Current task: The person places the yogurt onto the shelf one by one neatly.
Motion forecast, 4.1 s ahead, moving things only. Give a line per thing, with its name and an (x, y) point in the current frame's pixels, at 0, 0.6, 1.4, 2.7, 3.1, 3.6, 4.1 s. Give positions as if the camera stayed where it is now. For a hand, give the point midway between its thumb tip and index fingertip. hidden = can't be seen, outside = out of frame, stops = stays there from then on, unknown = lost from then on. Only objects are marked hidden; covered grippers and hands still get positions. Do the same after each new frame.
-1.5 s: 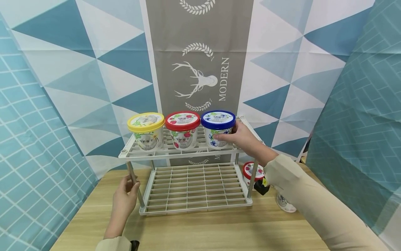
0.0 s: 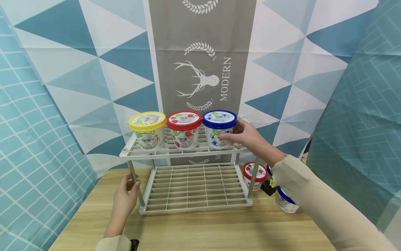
right hand: (221, 128) (239, 125) (269, 137) (298, 174) (303, 182) (308, 187) (307, 195)

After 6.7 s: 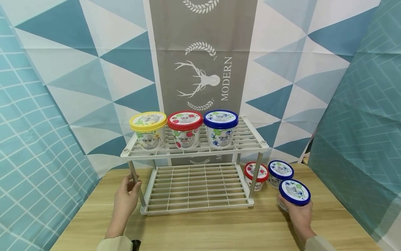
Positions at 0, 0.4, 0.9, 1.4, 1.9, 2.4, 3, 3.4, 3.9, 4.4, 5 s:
white yogurt tub with blue lid: (294, 197) (294, 197) (292, 197) (288, 197) (285, 198) (282, 199) (279, 201) (275, 201) (272, 202) (269, 203) (265, 203)

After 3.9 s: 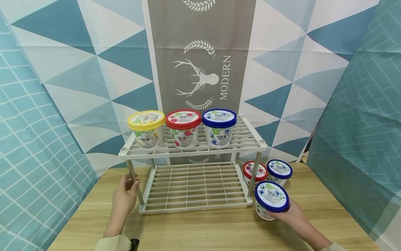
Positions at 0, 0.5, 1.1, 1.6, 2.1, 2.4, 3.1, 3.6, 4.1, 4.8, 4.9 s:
white yogurt tub with blue lid: (271, 201) (268, 202) (263, 202) (259, 202) (255, 202) (253, 200) (249, 199) (246, 199) (244, 199) (241, 198) (241, 198)
right hand: (271, 203) (267, 204) (263, 205) (259, 205) (255, 204) (252, 202) (248, 202) (245, 202) (243, 201) (240, 200) (240, 200)

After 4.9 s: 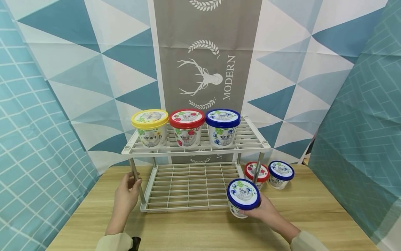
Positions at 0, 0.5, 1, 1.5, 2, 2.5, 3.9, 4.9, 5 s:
white yogurt tub with blue lid: (242, 199) (242, 198) (239, 198) (237, 198) (235, 198) (233, 198) (226, 197) (223, 197) (222, 197)
right hand: (242, 200) (241, 200) (237, 200) (235, 199) (233, 199) (231, 198) (223, 198) (220, 199) (219, 199)

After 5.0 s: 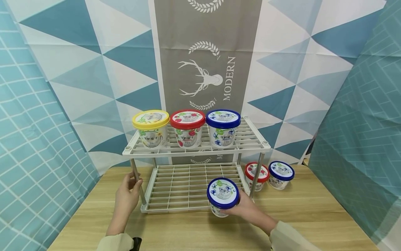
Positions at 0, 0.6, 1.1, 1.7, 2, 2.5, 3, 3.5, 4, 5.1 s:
white yogurt tub with blue lid: (222, 197) (219, 198) (217, 198) (212, 197) (211, 197) (209, 196) (208, 196) (206, 196) (204, 195) (196, 195)
right hand: (220, 199) (216, 200) (214, 200) (210, 199) (207, 199) (206, 199) (205, 199) (203, 198) (202, 196) (193, 197)

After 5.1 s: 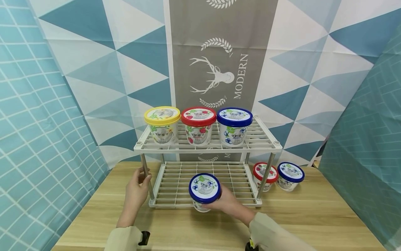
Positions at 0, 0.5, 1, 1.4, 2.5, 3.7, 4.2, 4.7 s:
white yogurt tub with blue lid: (204, 192) (202, 193) (197, 191) (195, 190) (188, 186) (182, 186) stops
right hand: (200, 195) (198, 195) (193, 193) (191, 192) (185, 186) (181, 186) stops

